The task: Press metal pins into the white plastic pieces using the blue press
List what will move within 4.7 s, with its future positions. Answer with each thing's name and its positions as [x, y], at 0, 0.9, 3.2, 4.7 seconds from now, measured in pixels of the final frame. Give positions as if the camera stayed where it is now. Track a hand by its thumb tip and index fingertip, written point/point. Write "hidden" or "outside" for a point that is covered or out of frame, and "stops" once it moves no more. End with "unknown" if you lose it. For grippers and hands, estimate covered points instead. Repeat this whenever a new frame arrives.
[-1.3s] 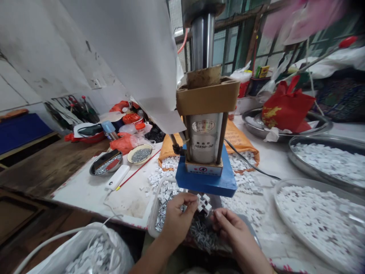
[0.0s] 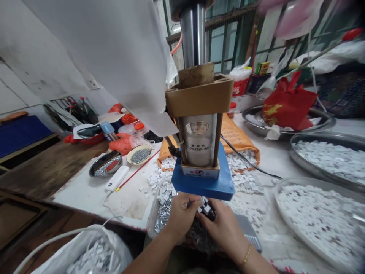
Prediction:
left hand: [199, 200]/[202, 202] [198, 205]/[204, 207] [102, 254]/[107, 251] [198, 220]/[203, 224]
right hand: [201, 212]/[201, 200] [221, 230]/[221, 214] unknown

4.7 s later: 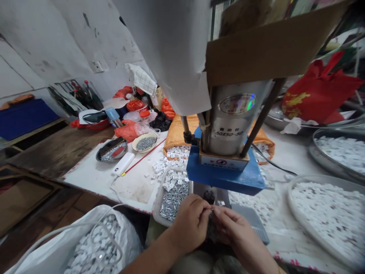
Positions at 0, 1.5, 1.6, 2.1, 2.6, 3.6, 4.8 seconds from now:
white square plastic piece: [213, 207] [211, 207] [213, 205] [214, 205] [215, 206] [202, 207] [228, 201]
left hand: [206, 211]/[212, 214] [191, 199]/[195, 201] [178, 187]/[182, 190] [176, 181]/[180, 184] [181, 181]/[184, 184] [194, 204]/[200, 209] unknown
right hand: [214, 209]/[209, 213] [212, 212]/[214, 206] [212, 210]/[214, 206] [214, 209]/[214, 207] [216, 211]/[216, 208] [206, 207]/[202, 205] [235, 201]/[228, 195]

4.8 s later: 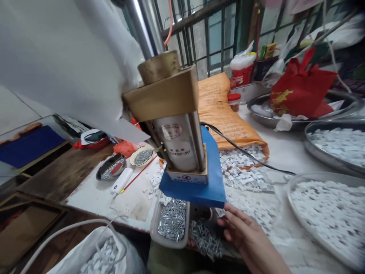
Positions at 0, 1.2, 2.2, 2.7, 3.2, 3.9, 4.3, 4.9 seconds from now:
white square plastic piece: [220, 212] [216, 211] [224, 239] hidden hidden hidden hidden hidden
right hand: [225, 212]/[220, 205] [217, 208]/[216, 208] [226, 239]/[222, 231] [209, 234]/[210, 237] [225, 185]/[223, 182] [204, 205]/[203, 203] [202, 205]/[200, 203] [247, 253]/[242, 237]

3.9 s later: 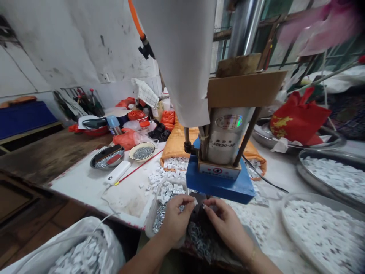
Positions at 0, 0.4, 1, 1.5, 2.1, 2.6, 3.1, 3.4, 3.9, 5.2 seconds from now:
left hand: [191, 202]/[194, 201] [203, 203]/[207, 204] [202, 210]/[207, 214] [200, 201]/[203, 201] [202, 209]/[210, 210] [202, 211]/[205, 215] [186, 203]/[191, 203] [177, 220]/[179, 217] [179, 221]/[180, 222] [200, 229]/[205, 233]
right hand: [208, 206]/[205, 205] [206, 206]/[202, 205] [241, 261]/[236, 245] [210, 211]/[207, 204] [220, 218]/[215, 209] [234, 249]/[237, 248] [202, 199]/[200, 207] [202, 205]/[198, 204] [213, 228]/[198, 220] [203, 229]/[206, 228]

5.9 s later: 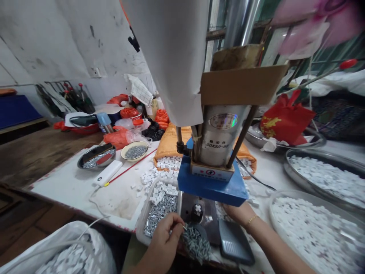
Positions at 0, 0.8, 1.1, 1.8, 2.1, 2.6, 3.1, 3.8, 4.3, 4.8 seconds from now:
white square plastic piece: hidden [204, 220] [199, 222] [199, 203] [197, 203] [199, 204] hidden hidden hidden hidden
left hand: [181, 223]/[184, 229] [198, 224]/[205, 229] [198, 230]/[198, 221] [194, 203]/[198, 206] [193, 204]/[198, 205] [195, 205]/[200, 207] [192, 209]/[196, 214] [178, 205]/[182, 205] [167, 222]/[170, 225] [163, 204]/[167, 201]
right hand: [221, 196]/[217, 197] [204, 226]/[201, 217] [202, 232]/[200, 222] [201, 207]/[197, 205] [199, 207]/[195, 205] [200, 207]/[195, 204] [234, 259]/[231, 248] [204, 209]/[200, 205] [201, 233]/[202, 243] [205, 230]/[208, 226]

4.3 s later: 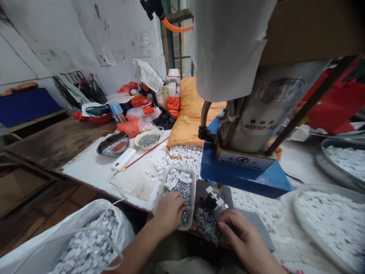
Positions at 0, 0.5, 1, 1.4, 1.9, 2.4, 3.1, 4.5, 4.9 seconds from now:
left hand: [183, 207]/[186, 209] [179, 190]/[182, 188] [182, 193]/[184, 193] [193, 199]/[193, 201] [183, 195]/[186, 188] [206, 213]/[210, 215] [198, 205]/[204, 204] [214, 213]/[222, 219] [217, 220]/[222, 213]
right hand: [219, 220]/[220, 229] [224, 218]/[226, 213] [221, 220]/[224, 216] [219, 219]/[222, 216] [220, 220]/[223, 217] [216, 221]/[219, 218] [216, 219]/[220, 219] [220, 215]/[223, 210] [223, 217]/[223, 208]

